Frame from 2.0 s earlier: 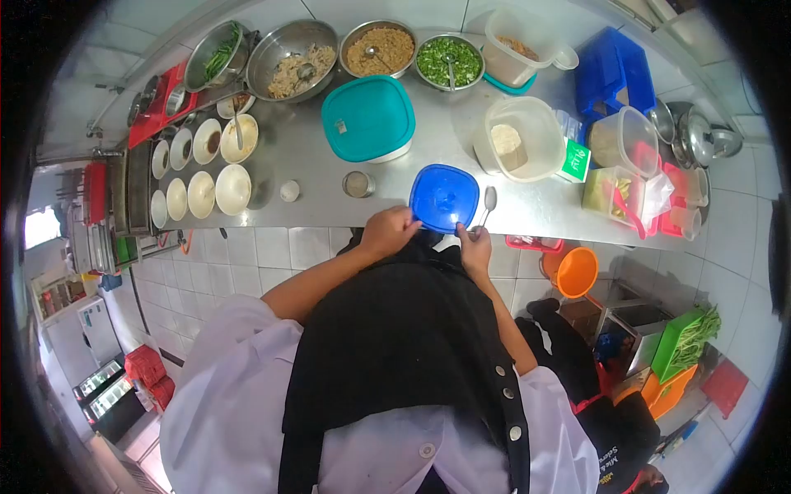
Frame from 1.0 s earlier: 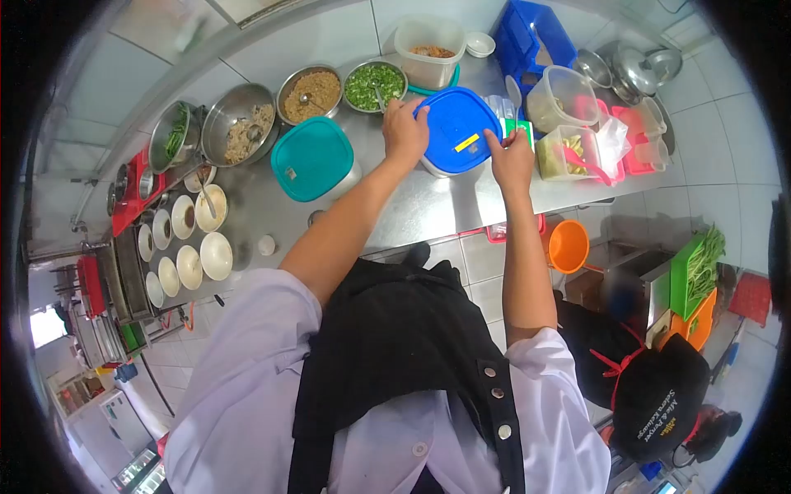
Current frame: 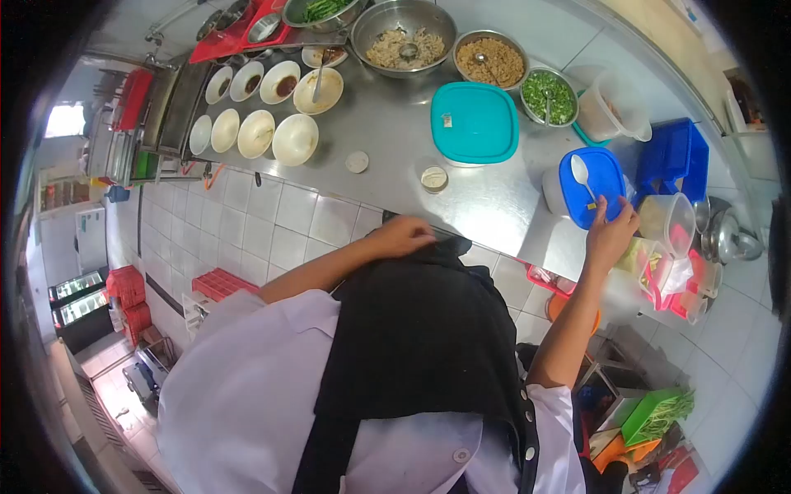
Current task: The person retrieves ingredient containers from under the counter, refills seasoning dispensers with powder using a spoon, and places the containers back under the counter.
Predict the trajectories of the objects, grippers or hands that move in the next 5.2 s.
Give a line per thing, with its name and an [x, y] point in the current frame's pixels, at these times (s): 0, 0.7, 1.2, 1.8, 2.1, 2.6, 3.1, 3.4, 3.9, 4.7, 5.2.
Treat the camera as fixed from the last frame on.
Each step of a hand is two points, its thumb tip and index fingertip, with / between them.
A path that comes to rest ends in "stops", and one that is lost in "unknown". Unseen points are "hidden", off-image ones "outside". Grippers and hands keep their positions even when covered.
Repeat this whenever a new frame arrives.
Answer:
round metal shaker cap: [357, 162] [369, 165] [444, 178] [434, 178] [407, 155] [351, 124] [363, 182] [307, 159] hidden hidden outside
steel seasoning shaker body: [434, 179] [434, 179] [436, 187] [431, 182] [422, 169] [398, 145] [378, 181] [335, 170] [275, 72] [265, 3] [268, 5]
small steel seasoning bowl: [265, 28] [265, 28] [265, 28] [265, 28] [265, 28] [265, 28] [265, 28] [265, 28] [265, 28] [264, 29] [234, 33]
left hand: [433, 241]/[427, 240] [370, 179]/[368, 150] [425, 191]/[440, 166] [425, 195]/[436, 167] [411, 183]/[416, 150] [356, 173]/[382, 122] [348, 204]/[365, 151] [312, 201]/[327, 158] [275, 81]/[266, 63] [255, 35]/[260, 43] [220, 45]/[223, 51]
right hand: [604, 198]/[621, 199] [457, 212]/[457, 204] [442, 176]/[455, 175] [417, 184]/[436, 159] [388, 166]/[401, 127] [302, 141]/[354, 80] [315, 159]/[356, 111] [276, 184]/[298, 136] [223, 76]/[245, 52] [252, 9]/outside [313, 24]/[325, 9]

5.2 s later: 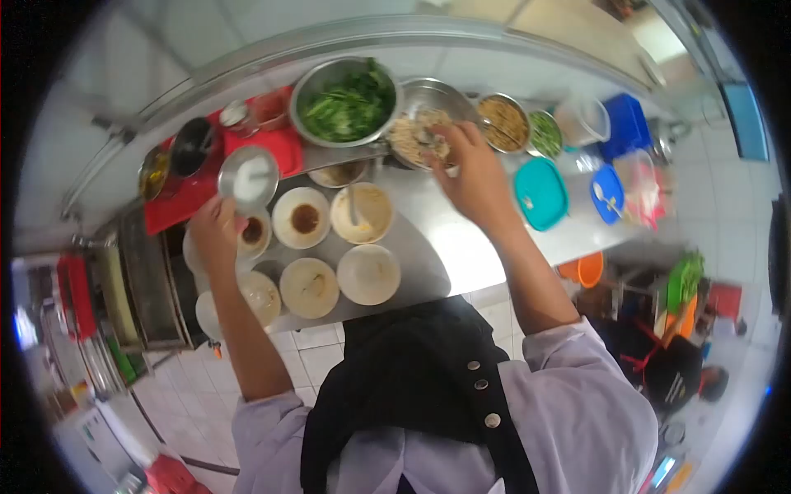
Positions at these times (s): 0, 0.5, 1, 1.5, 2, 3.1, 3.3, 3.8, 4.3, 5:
metal tablespoon: [608, 201] [608, 201] [608, 201] [608, 201] [608, 201] [552, 212] [546, 199] [544, 240] [539, 267] [508, 298]
small steel seasoning bowl: [248, 177] [452, 237] [460, 232] stops
teal plastic lid: [540, 193] [546, 192] [537, 208] [566, 197] [558, 245] [553, 236] stops
translucent tub of white powder: hidden [509, 203] [520, 237] [524, 211] [514, 204] [528, 198] [542, 214] [539, 247] [533, 269] [491, 290]
left hand: [229, 199]/[234, 207] [437, 244]/[437, 251] [447, 247]/[437, 244] [530, 230]/[510, 210] [521, 217]/[510, 197] [528, 196]/[519, 188] [536, 215]/[532, 204] [534, 261]/[534, 248] [546, 294]/[540, 282] [504, 323]/[487, 322]
right hand: [435, 154]/[440, 131] [545, 230]/[553, 222] [556, 248]/[557, 238] [592, 223]/[590, 213] [574, 269]/[573, 258] [574, 219]/[564, 210] [553, 218]/[549, 206] [552, 254]/[552, 253] [543, 268]/[530, 268] [521, 288]/[511, 287]

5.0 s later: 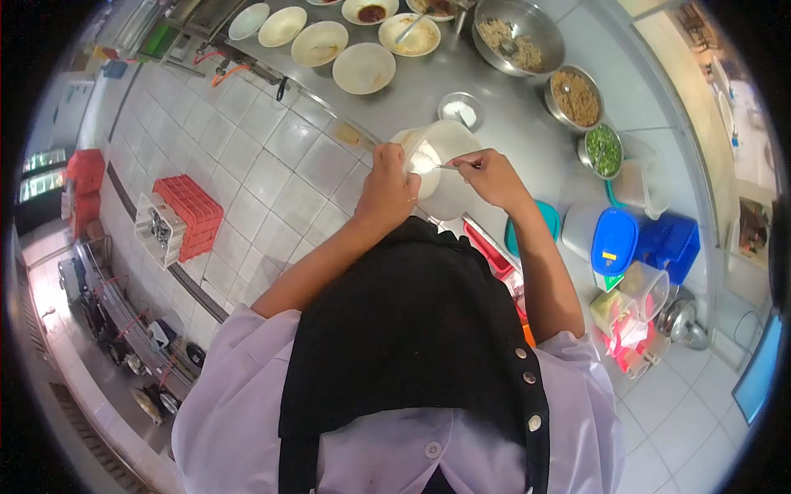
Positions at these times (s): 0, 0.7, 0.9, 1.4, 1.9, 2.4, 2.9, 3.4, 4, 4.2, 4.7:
metal tablespoon: [440, 165] [481, 102] [471, 109] [416, 125] [420, 133] [423, 140] [477, 105] [417, 119] [423, 157] [419, 154] [480, 102]
translucent tub of white powder: [435, 167] [403, 134] [401, 132] [412, 138] [412, 139] [413, 139] [397, 131] [406, 134] [410, 138] [413, 141] [403, 132]
left hand: [413, 177]/[400, 154] [369, 144]/[358, 134] [367, 144]/[358, 132] [382, 152]/[370, 133] [405, 175]/[394, 155] [394, 164]/[378, 140] [371, 156]/[357, 145] [384, 155]/[367, 140] [417, 177]/[398, 156] [413, 173]/[389, 143] [387, 157]/[367, 147]
right hand: [461, 167]/[454, 166] [507, 109]/[499, 106] [495, 123]/[487, 110] [457, 135]/[445, 127] [425, 156]/[420, 156] [450, 146]/[435, 142] [508, 122]/[495, 110] [463, 135]/[450, 119] [429, 156]/[420, 156] [432, 152]/[422, 154] [515, 116]/[504, 109]

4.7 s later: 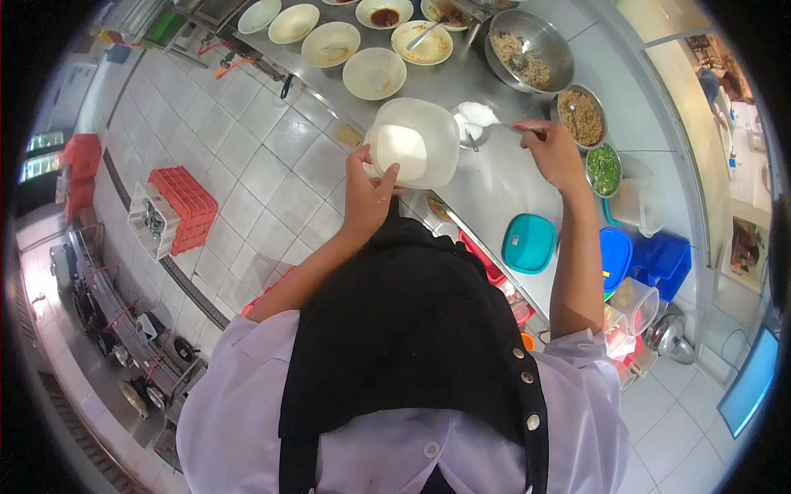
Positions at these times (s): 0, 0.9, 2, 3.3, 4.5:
metal tablespoon: [492, 120] [428, 153] [493, 119] [422, 160] [437, 138]
left hand: [396, 168]/[376, 156] [419, 184]/[397, 159] [396, 169]/[378, 155] [419, 187]/[396, 158] [410, 182]/[389, 161]
right hand: [525, 136]/[515, 127] [443, 164]/[443, 163] [519, 138]/[511, 126] [441, 165]/[427, 161] [471, 153]/[465, 141]

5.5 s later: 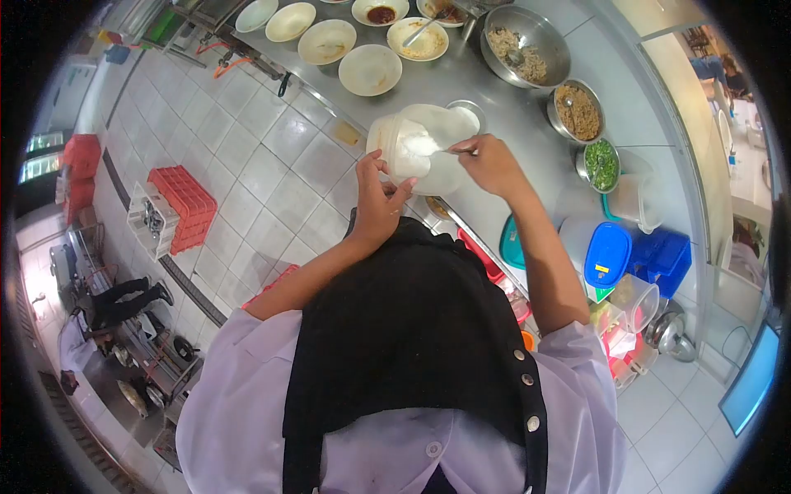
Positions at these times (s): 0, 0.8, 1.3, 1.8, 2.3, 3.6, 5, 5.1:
metal tablespoon: [438, 149] [490, 108] [425, 143] [430, 143] [437, 143] [485, 114] [434, 172] [438, 169]
translucent tub of white powder: [419, 148] [406, 141] [423, 143] [425, 148] [427, 147] [403, 134] [434, 162] [435, 161]
left hand: [411, 179]/[386, 155] [394, 173]/[371, 156] [421, 185]/[402, 161] [427, 187]/[409, 172] [414, 177]/[395, 157] [388, 164]/[372, 159] [426, 198]/[405, 182] [426, 196]/[405, 182]
right hand: [463, 156]/[454, 151] [515, 136]/[507, 118] [438, 153]/[441, 154] [430, 167]/[426, 166] [454, 152]/[447, 149] [505, 145]/[500, 124] [450, 176]/[439, 173] [458, 173]/[448, 171]

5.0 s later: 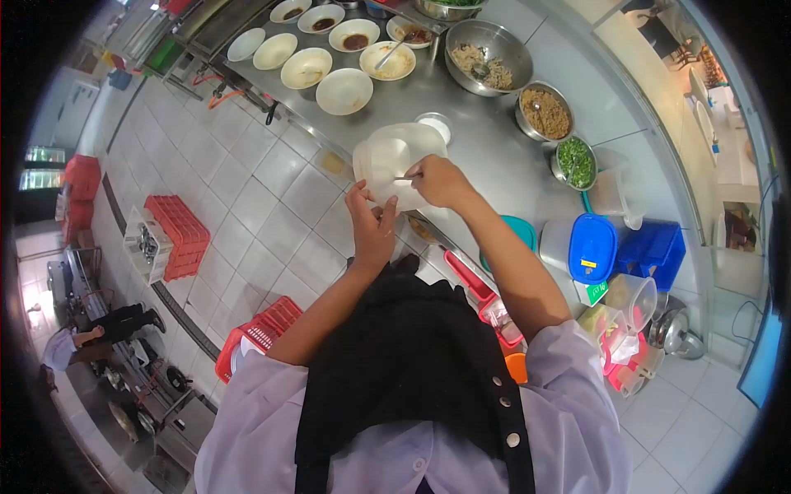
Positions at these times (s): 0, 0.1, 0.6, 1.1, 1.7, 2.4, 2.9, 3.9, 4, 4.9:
metal tablespoon: [403, 178] [406, 174] [436, 131] [453, 124] [471, 137] [555, 307] [560, 312] [560, 312] [560, 312] hidden
teal plastic lid: [517, 235] [517, 235] [517, 235] [517, 235] [517, 235] [517, 235] [511, 260] [496, 213] [495, 212] [526, 219]
translucent tub of white powder: [398, 163] [399, 162] [386, 148] [374, 151] [384, 149] [416, 182] [465, 198] [456, 219] [453, 215] [487, 194]
left hand: [391, 198]/[372, 185] [392, 196]/[372, 186] [376, 178]/[361, 178] [364, 183]/[352, 184] [360, 179]/[351, 181] [383, 199]/[378, 198] [430, 207]/[424, 202] [487, 184]/[467, 186] [497, 171]/[473, 175] [426, 153]/[454, 114]
right hand: [417, 179]/[408, 179] [424, 175]/[415, 175] [463, 136]/[455, 132] [473, 135]/[465, 126] [490, 155]/[479, 141] [546, 323]/[548, 320] [496, 288]/[501, 279] [524, 222]/[534, 215] [530, 216]/[531, 216] [560, 208]/[550, 219]

